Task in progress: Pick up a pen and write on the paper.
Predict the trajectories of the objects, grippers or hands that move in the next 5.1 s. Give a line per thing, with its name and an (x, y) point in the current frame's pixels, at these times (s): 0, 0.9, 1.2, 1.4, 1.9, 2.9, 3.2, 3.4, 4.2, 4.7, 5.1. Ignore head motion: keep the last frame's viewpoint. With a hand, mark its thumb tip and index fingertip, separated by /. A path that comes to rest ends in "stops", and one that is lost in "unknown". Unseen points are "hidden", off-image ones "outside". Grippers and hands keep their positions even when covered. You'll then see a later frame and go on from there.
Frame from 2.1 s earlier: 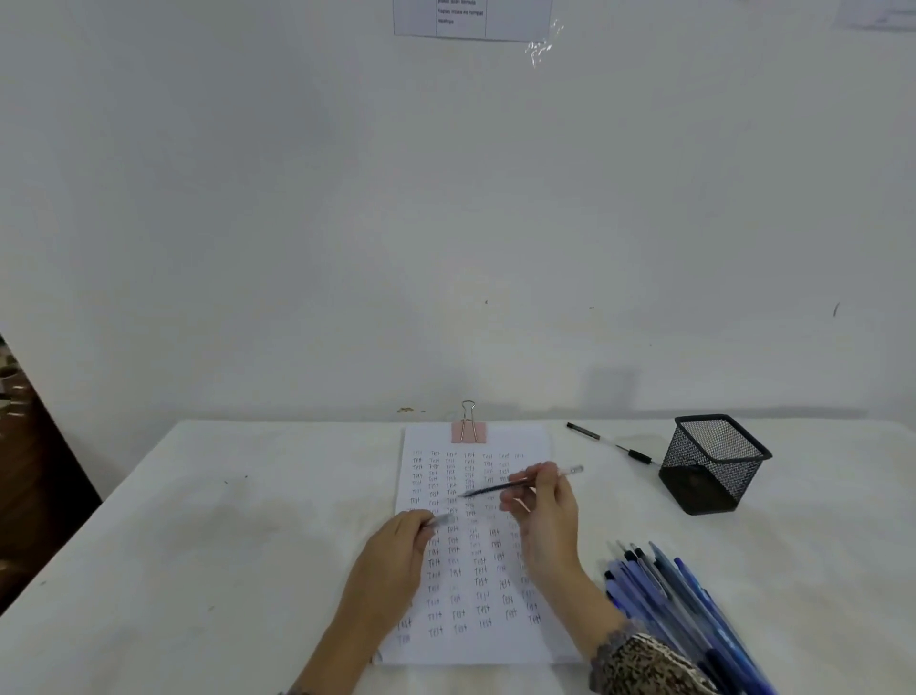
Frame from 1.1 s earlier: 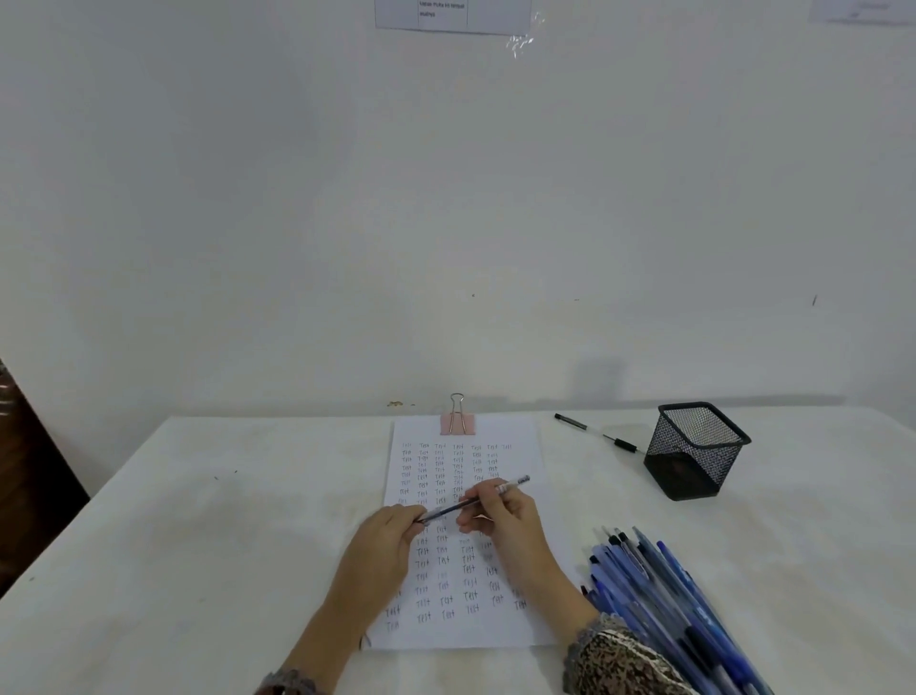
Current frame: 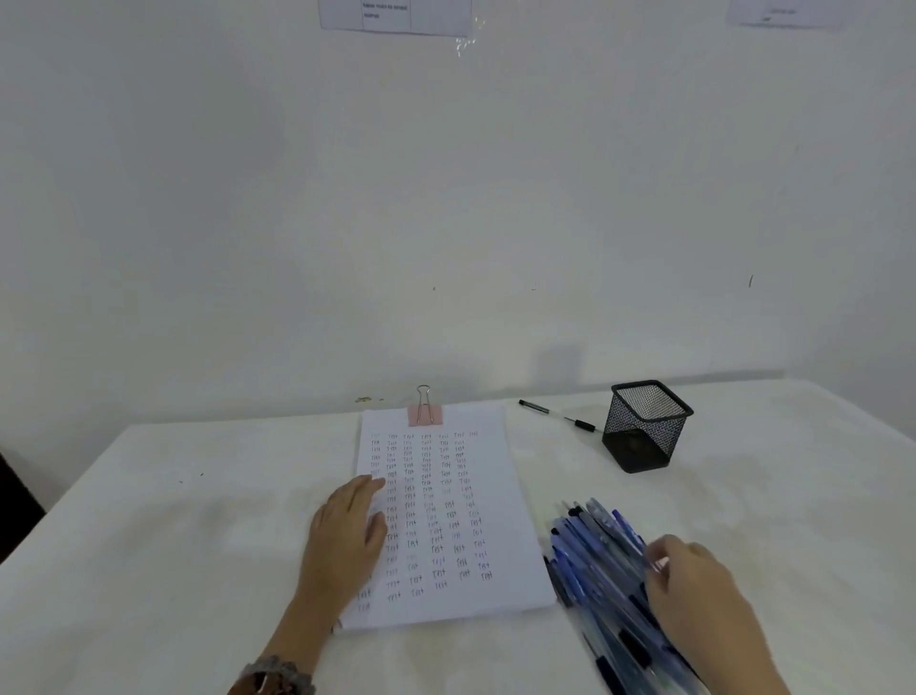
pen with black grip: (558, 416) (544, 420) (503, 377) (472, 414) (495, 467) (515, 408) (519, 408) (512, 409) (503, 409) stops
left hand: (378, 512)/(378, 479) (380, 511)/(384, 489) (381, 510)/(384, 487) (382, 512)/(385, 492) (381, 512)/(384, 485) (380, 511)/(367, 460) stops
right hand: (649, 563)/(639, 553) (561, 416)/(557, 410) (489, 384)/(487, 381) (493, 393)/(464, 422) (547, 442)/(510, 463) (479, 407)/(492, 401) (485, 426)/(507, 416) (482, 426)/(501, 418) stops

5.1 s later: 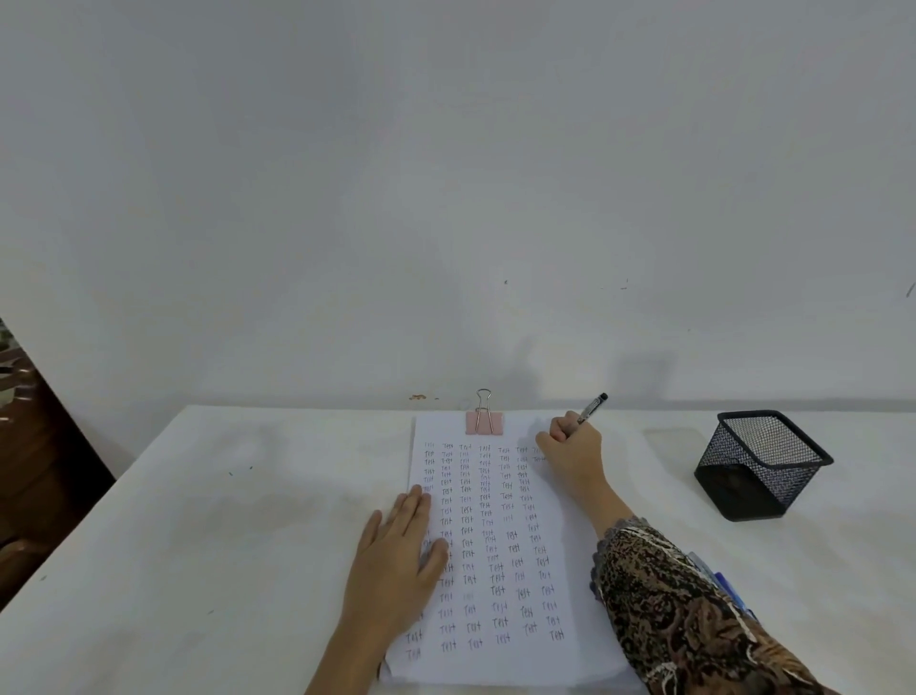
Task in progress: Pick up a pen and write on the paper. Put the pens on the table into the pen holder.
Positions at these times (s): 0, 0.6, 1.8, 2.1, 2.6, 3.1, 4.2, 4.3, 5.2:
pen with black grip: (575, 424) (640, 447) (535, 524) (536, 536) (637, 529) hidden hidden hidden hidden
paper with pink binder clip: (494, 536) (494, 536) (494, 536) (494, 536) (494, 536) (494, 536) (439, 535) stops
large bunch of blue and black pens: (724, 589) (724, 589) (724, 589) (724, 589) (724, 589) (724, 589) (724, 589) (724, 589) (745, 666)
left hand: (436, 541)/(422, 476) (436, 542)/(422, 475) (441, 541)/(424, 478) (437, 546)/(423, 480) (435, 549)/(424, 480) (439, 540)/(427, 486) (376, 545)/(377, 508) (373, 556)/(377, 512) (560, 689)/(575, 634)
right hand: (552, 441)/(571, 441) (631, 413)/(620, 437) (559, 483)/(531, 475) (568, 507)/(554, 504) (626, 514)/(620, 497) (688, 616)/(685, 585) (494, 551)/(515, 518) (496, 554)/(518, 518) (726, 645)/(757, 650)

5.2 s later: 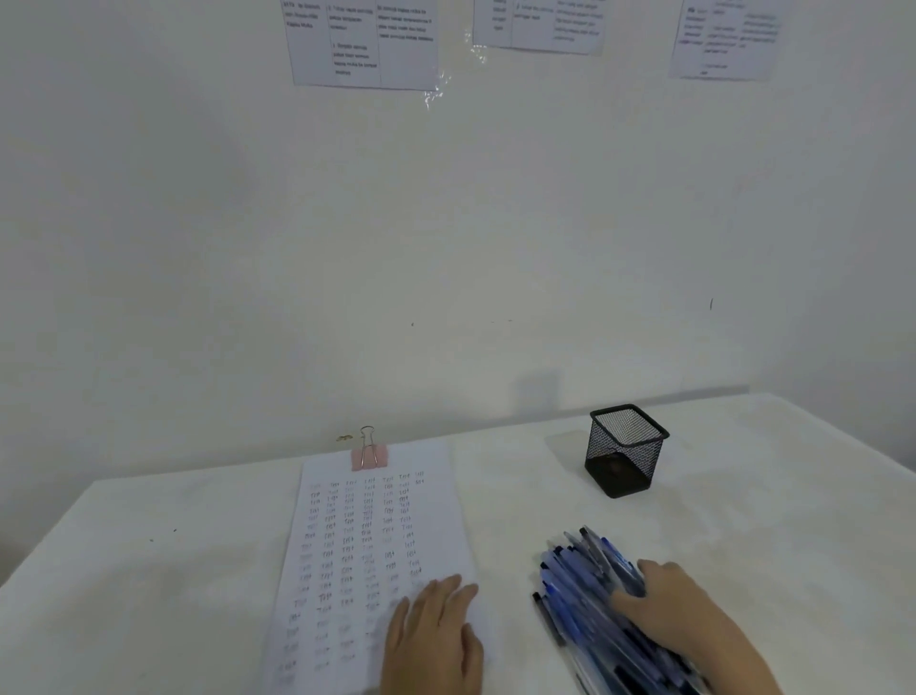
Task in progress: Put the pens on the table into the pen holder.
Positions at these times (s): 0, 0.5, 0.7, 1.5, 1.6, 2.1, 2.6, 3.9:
black mesh pen holder: (624, 450) (624, 450) (624, 450) (624, 450) (624, 450) (624, 450) (624, 450) (585, 452)
large bunch of blue and black pens: (624, 605) (659, 587) (681, 591) (690, 572) (682, 569) (692, 578) (684, 574) (656, 556)
small bunch of blue and black pens: (582, 628) (588, 615) (595, 615) (583, 620) (581, 620) (585, 629) (587, 628) (562, 600)
left hand: (482, 656)/(491, 608) (595, 645)/(591, 589) (596, 633)/(587, 580) (581, 619)/(571, 574) (583, 618)/(585, 570) (581, 622)/(571, 559) (582, 612)/(579, 558) (597, 462)/(573, 420)
right hand: (608, 591)/(632, 591) (605, 602)/(621, 569) (603, 612)/(620, 569) (605, 604)/(620, 565) (607, 612)/(619, 564) (614, 603)/(640, 563) (602, 597)/(632, 553) (614, 547)/(618, 536)

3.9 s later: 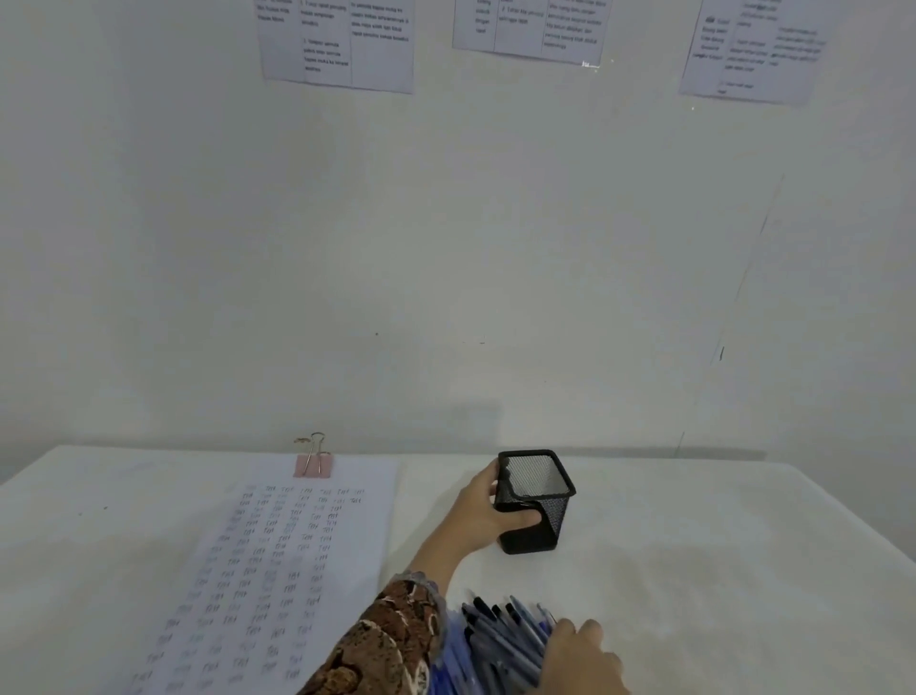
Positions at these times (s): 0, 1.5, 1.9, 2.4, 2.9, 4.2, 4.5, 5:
black mesh pen holder: (532, 500) (493, 513) stops
large bunch of blue and black pens: (527, 653) (593, 592) (592, 620) (568, 413) (502, 453) (482, 485) stops
small bunch of blue and black pens: (458, 665) (458, 665) (458, 665) (458, 665) (458, 665) (458, 665) (449, 686) (445, 672)
left hand: (540, 515)/(524, 463) (491, 539)/(467, 481) (490, 537)/(468, 481) (485, 542)/(474, 484) (489, 539)/(471, 482) (480, 541)/(454, 486) (477, 546)/(452, 490) (478, 539)/(461, 490)
right hand: (538, 618)/(549, 605) (553, 610)/(559, 562) (550, 645)/(558, 604) (521, 419)/(533, 408) (475, 455)/(496, 423) (460, 678)/(499, 619) outside outside/(486, 641)

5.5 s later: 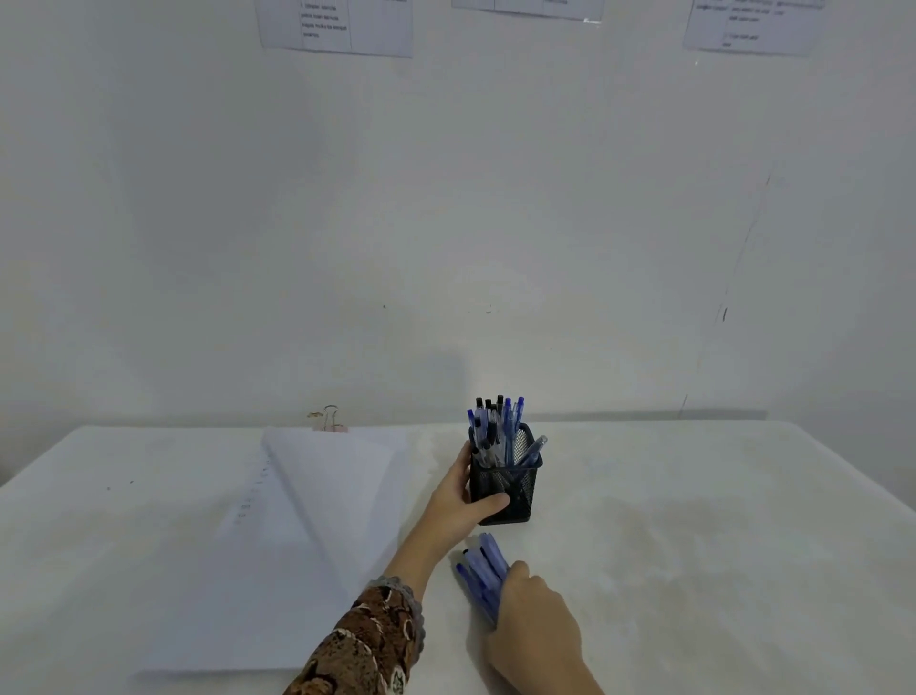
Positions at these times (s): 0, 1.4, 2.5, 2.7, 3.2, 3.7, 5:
small bunch of blue and black pens: (492, 590) (546, 399) (514, 429) (511, 429) (512, 434) (514, 440) (519, 450)
left hand: (507, 500)/(483, 449) (524, 486)/(494, 445) (522, 484)/(495, 443) (522, 485)/(493, 444) (521, 469)/(481, 421) (493, 407)/(497, 381) (479, 405)/(489, 406)
right hand: (485, 613)/(505, 581) (515, 408)/(524, 403) (489, 427)/(508, 386) (492, 407)/(513, 373) (501, 397)/(492, 376) (509, 397)/(502, 393) (528, 417)/(491, 418)

